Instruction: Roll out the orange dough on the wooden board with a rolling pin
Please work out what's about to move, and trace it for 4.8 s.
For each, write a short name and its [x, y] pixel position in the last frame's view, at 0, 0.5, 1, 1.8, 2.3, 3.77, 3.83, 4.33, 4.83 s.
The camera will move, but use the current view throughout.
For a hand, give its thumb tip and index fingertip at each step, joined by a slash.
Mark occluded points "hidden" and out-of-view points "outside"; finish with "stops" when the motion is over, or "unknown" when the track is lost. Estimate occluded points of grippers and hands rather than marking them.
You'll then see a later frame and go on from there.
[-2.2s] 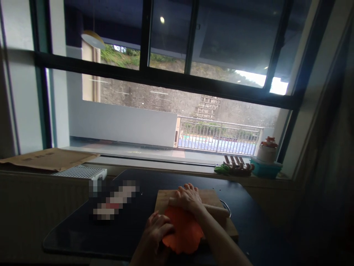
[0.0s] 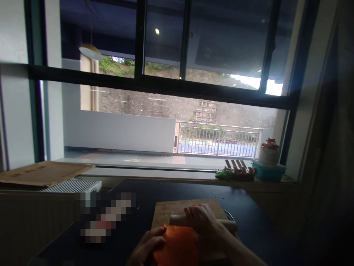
flattened orange dough: hidden [179, 256] [179, 261] [177, 260] [178, 258] outside [178, 265] outside [177, 260]
wooden rolling pin: [202, 223] [202, 219] [202, 220] [203, 228] [202, 221] [203, 232] [204, 230] [203, 232] [202, 216]
right hand: [187, 212]/[189, 221] [172, 208]/[173, 207] [175, 206]/[175, 206] [173, 212]/[174, 206] [174, 206]/[176, 199] [171, 220]/[170, 213] [172, 217]/[170, 213] [172, 220]/[170, 213] [181, 198]/[183, 206]

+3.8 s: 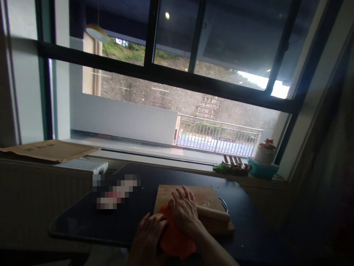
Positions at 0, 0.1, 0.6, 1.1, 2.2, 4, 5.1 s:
flattened orange dough: [176, 233] [176, 232] [175, 234] [176, 228] [180, 227] [183, 211] [183, 213]
wooden rolling pin: [199, 211] [200, 209] [199, 210] [198, 199] [201, 202] [208, 197] [200, 204]
left hand: [170, 244]/[169, 225] [169, 243]/[168, 225] [169, 242]/[169, 226] [163, 243]/[171, 231] [163, 232]/[170, 221] [163, 208]/[169, 206] [160, 222]/[176, 205]
right hand: [172, 198]/[171, 193] [173, 196]/[171, 194] [173, 199]/[171, 194] [181, 182]/[182, 190] [179, 186]/[180, 186] [193, 176]/[193, 185] [182, 186]/[183, 196]

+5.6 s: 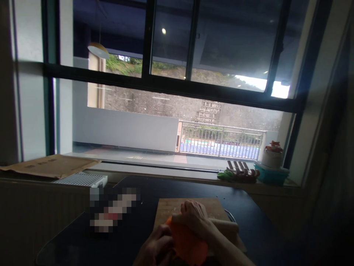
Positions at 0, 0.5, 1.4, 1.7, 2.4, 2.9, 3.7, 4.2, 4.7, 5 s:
wooden rolling pin: [205, 223] [207, 227] [206, 217] [207, 221] [207, 225] [207, 221] [206, 219] [204, 209] [211, 214] [211, 226]
left hand: [171, 251]/[179, 247] [169, 255]/[180, 243] [172, 254]/[178, 244] [173, 253]/[179, 244] [173, 254]/[179, 244] [172, 253]/[178, 244] [171, 253]/[178, 247] [163, 248]/[179, 229] [162, 242]/[177, 232] [160, 246]/[175, 235]
right hand: [183, 201]/[184, 209] [180, 207]/[181, 204] [183, 196]/[186, 194] [182, 204]/[183, 204] [182, 207]/[182, 207] [182, 204]/[183, 205] [182, 202]/[183, 202] [191, 190]/[191, 195] [198, 196]/[198, 203] [189, 200]/[188, 203]

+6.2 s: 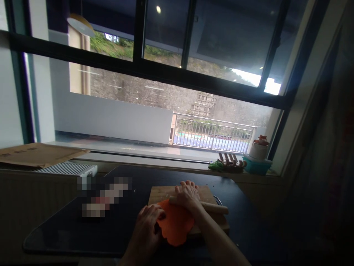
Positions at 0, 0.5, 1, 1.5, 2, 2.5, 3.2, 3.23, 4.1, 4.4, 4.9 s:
right hand: [177, 188]/[179, 188] [176, 192]/[177, 194] [176, 194]/[176, 196] [176, 192]/[176, 195] [177, 189]/[177, 191] [176, 190]/[177, 192] [175, 194]/[175, 196] [175, 195]/[174, 196] [177, 188]/[178, 191] [173, 196]/[174, 193] [175, 192]/[176, 191]

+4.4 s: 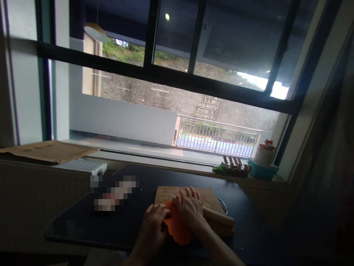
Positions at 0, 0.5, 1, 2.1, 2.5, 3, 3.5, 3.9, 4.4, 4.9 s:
wooden rolling pin: [203, 211] [202, 208] [203, 205] [204, 204] [202, 200] [203, 202] [204, 206] [202, 202] [196, 201] [197, 202]
left hand: [162, 226]/[172, 219] [162, 226]/[172, 219] [162, 226]/[172, 218] [161, 219]/[170, 210] [164, 220]/[172, 215] [165, 222]/[174, 216] [165, 222]/[174, 216] [161, 223]/[171, 215] stops
right hand: [178, 195]/[179, 193] [180, 192]/[181, 190] [182, 188]/[183, 190] [186, 190]/[187, 199] [182, 184]/[183, 182] [181, 187]/[182, 185] [181, 192]/[181, 191] [184, 185]/[182, 188] [172, 188]/[171, 189] [171, 190]/[170, 187]

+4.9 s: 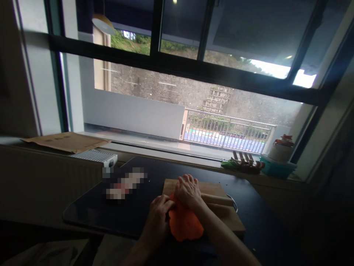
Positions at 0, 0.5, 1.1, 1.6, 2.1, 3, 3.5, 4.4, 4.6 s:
flattened orange dough: [185, 220] [186, 221] [187, 218] [186, 222] [186, 219] [187, 219] [189, 216] [183, 207] [183, 212]
left hand: [165, 217]/[179, 210] [169, 216]/[180, 210] [165, 217]/[176, 213] [170, 212]/[176, 213] [170, 213]/[175, 214] [170, 214]/[176, 214] [172, 209]/[181, 205] [175, 219]/[178, 212] [176, 219]/[179, 212]
right hand: [178, 184]/[178, 181] [178, 184]/[177, 181] [186, 182]/[187, 192] [175, 184]/[175, 185] [174, 185]/[175, 184] [175, 184]/[175, 184] [186, 180]/[189, 190] [183, 183]/[183, 184] [182, 187]/[182, 188]

